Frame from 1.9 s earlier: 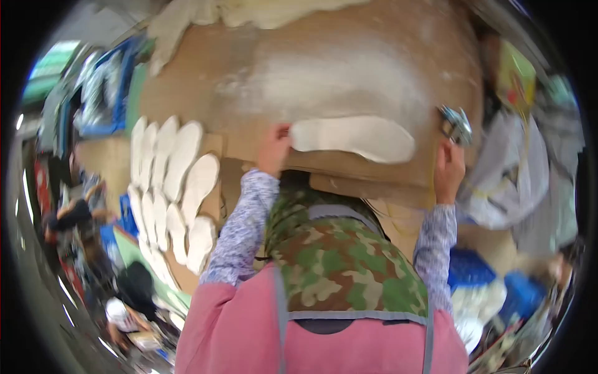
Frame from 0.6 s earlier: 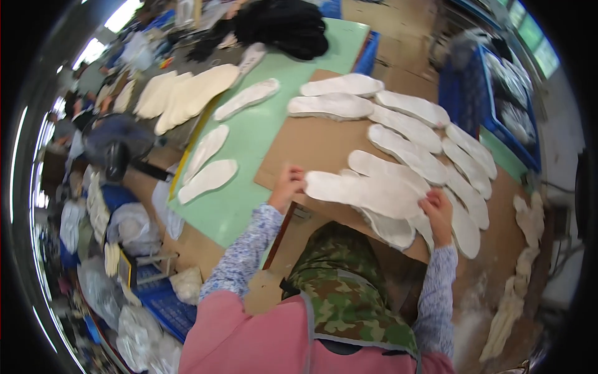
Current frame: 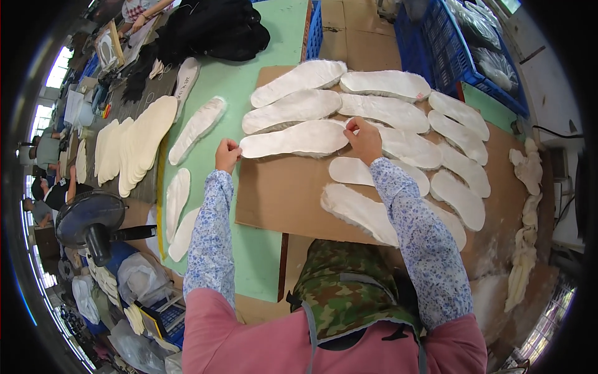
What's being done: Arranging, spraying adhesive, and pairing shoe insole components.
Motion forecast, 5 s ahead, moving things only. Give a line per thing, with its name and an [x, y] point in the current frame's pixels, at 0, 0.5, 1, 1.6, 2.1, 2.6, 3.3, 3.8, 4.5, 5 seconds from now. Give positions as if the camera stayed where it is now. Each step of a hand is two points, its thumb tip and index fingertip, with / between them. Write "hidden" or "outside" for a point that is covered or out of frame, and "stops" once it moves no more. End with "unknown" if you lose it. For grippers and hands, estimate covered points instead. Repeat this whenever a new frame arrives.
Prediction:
left hand: [240, 149]/[236, 145] [240, 150]/[243, 142] [233, 155]/[229, 143] [230, 155]/[225, 145] [250, 162]/[253, 171] [303, 188]/[317, 184] [352, 249]/[371, 231] [430, 282]/[445, 273] [512, 129]/[514, 128] [511, 118]/[510, 116]
right hand: [346, 132]/[349, 127] [362, 129]/[359, 127] [351, 145]/[351, 145] [344, 137]/[346, 138] [360, 124]/[358, 119] [312, 182]/[305, 185] [370, 228]/[378, 231] [436, 276]/[440, 276] [478, 295]/[475, 297] [480, 284]/[479, 286]

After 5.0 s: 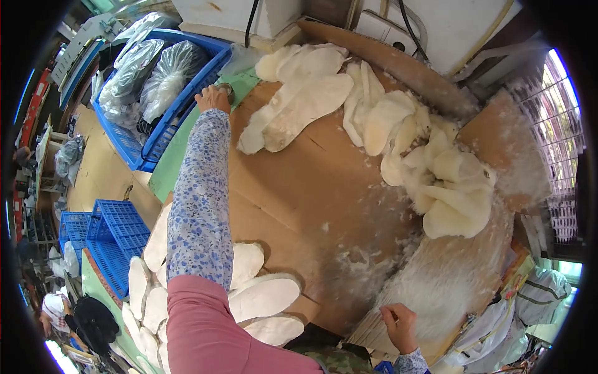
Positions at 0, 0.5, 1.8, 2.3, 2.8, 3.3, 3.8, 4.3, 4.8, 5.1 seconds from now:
white fleece-backed insole: hidden hidden hidden hidden hidden [515, 216] [415, 327] stops
white fleece-backed insole: hidden hidden hidden hidden hidden hidden [510, 299] [440, 331] [436, 290] [438, 290]
left hand: [221, 100]/[221, 95] [243, 101]/[240, 106] [367, 146]/[369, 115] [357, 105]/[359, 92] [385, 160]/[401, 143] [447, 189]/[455, 184] [519, 301]/[523, 305] [401, 361]/[416, 357] [405, 312]/[418, 307] [361, 331]/[371, 318]
right hand: [384, 311]/[385, 311] [393, 287]/[394, 284] [432, 211]/[439, 196] [406, 141]/[409, 132] [464, 174]/[470, 164] [537, 232]/[541, 225] [397, 355]/[396, 351] [453, 326]/[451, 316] [458, 296]/[459, 290] [443, 313]/[448, 307]

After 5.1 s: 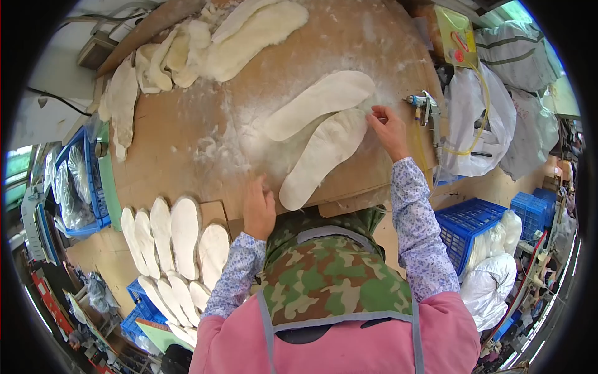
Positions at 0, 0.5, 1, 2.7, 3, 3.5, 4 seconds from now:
white fleece-backed insole: [323, 154] [349, 159] [347, 143] [350, 138] stops
metal spray gun with blue nozzle: [427, 108] [427, 108] [427, 108] [449, 154] [421, 144] [393, 141] [405, 172]
left hand: [269, 196]/[265, 177] [285, 194]/[284, 186] [288, 178]/[278, 162] [352, 153]/[366, 133] [340, 138]/[352, 117] [336, 140]/[346, 119] [335, 160]/[352, 146]
right hand: [369, 118]/[373, 109] [393, 134]/[392, 128] [399, 119]/[396, 115] [434, 176]/[429, 165] [411, 176]/[409, 168] [397, 170]/[395, 155] [403, 200]/[401, 184]

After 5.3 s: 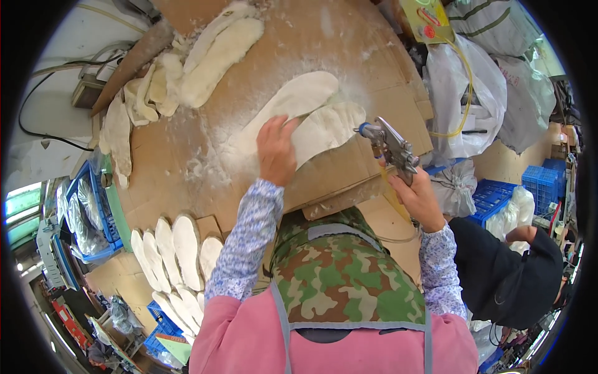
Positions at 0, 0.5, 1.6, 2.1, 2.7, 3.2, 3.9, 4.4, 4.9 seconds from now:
metal spray gun with blue nozzle: [391, 146] [359, 105] [340, 103] [301, 122] [270, 142] [283, 133] [322, 96] [330, 113] [379, 137]
left hand: [287, 143]/[295, 122] [321, 120]/[321, 99] [305, 133]/[299, 115] [270, 161]/[262, 144] [261, 170]/[256, 152] [263, 172]/[256, 154] unknown
right hand: [390, 182]/[385, 164] [364, 133]/[360, 120] [347, 129]/[345, 117] [313, 146]/[314, 136] [283, 163]/[286, 152] [294, 153]/[298, 142] [325, 122]/[326, 111] [336, 137]/[337, 127] [382, 163]/[378, 151]

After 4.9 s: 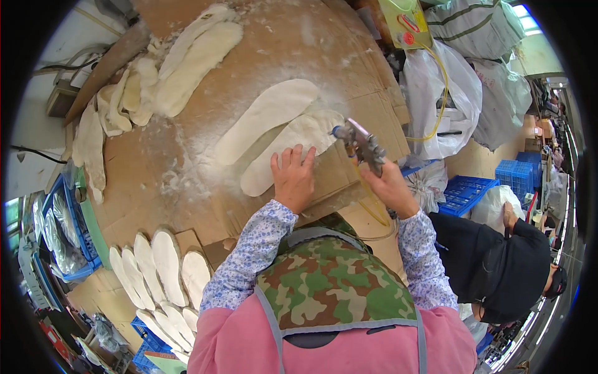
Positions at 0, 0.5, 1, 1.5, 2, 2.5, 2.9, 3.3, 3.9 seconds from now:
metal spray gun with blue nozzle: [361, 144] [379, 143] [353, 157] [317, 173] [270, 203] [259, 211] [296, 178] [357, 148] [394, 98]
left hand: [306, 172]/[311, 150] [306, 175]/[311, 153] [299, 186]/[301, 164] [282, 198]/[282, 185] [266, 214]/[264, 202] [262, 224]/[260, 210] [250, 211]/[245, 195] [248, 199]/[237, 183] [244, 190]/[236, 181]
right hand: [365, 171]/[360, 158] [376, 169]/[377, 157] [360, 178]/[361, 170] [338, 188]/[339, 178] [306, 210]/[303, 196] [299, 216]/[295, 202] [324, 193]/[323, 180] [359, 167]/[360, 155] [385, 103]/[384, 109]

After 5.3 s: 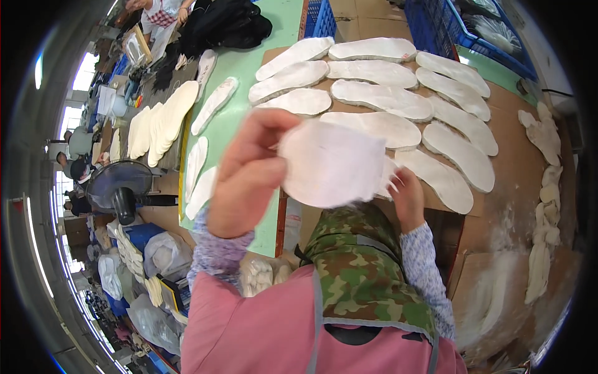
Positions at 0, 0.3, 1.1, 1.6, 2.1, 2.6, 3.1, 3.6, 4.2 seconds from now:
white fleece-backed insole: [335, 164] [264, 144] [278, 134] stops
white fleece-backed insole: [488, 304] [488, 304] [488, 304] [488, 304] [488, 304] [483, 281] [490, 289] [517, 302] [308, 180]
left hand: [282, 168]/[296, 120] [197, 146]/[202, 119] [240, 142]/[238, 139] [233, 136]/[228, 138] [433, 183]/[424, 189] [478, 263]/[479, 260] [490, 259]/[494, 250] [521, 282]/[532, 273] [254, 179]/[251, 167]
right hand: [403, 171]/[397, 169] [349, 134]/[324, 139] [317, 123]/[315, 118] [382, 106]/[377, 103] [483, 275]/[485, 273] [481, 322]/[481, 322] [482, 322]/[482, 321] [503, 338]/[504, 335] [366, 193]/[367, 190]

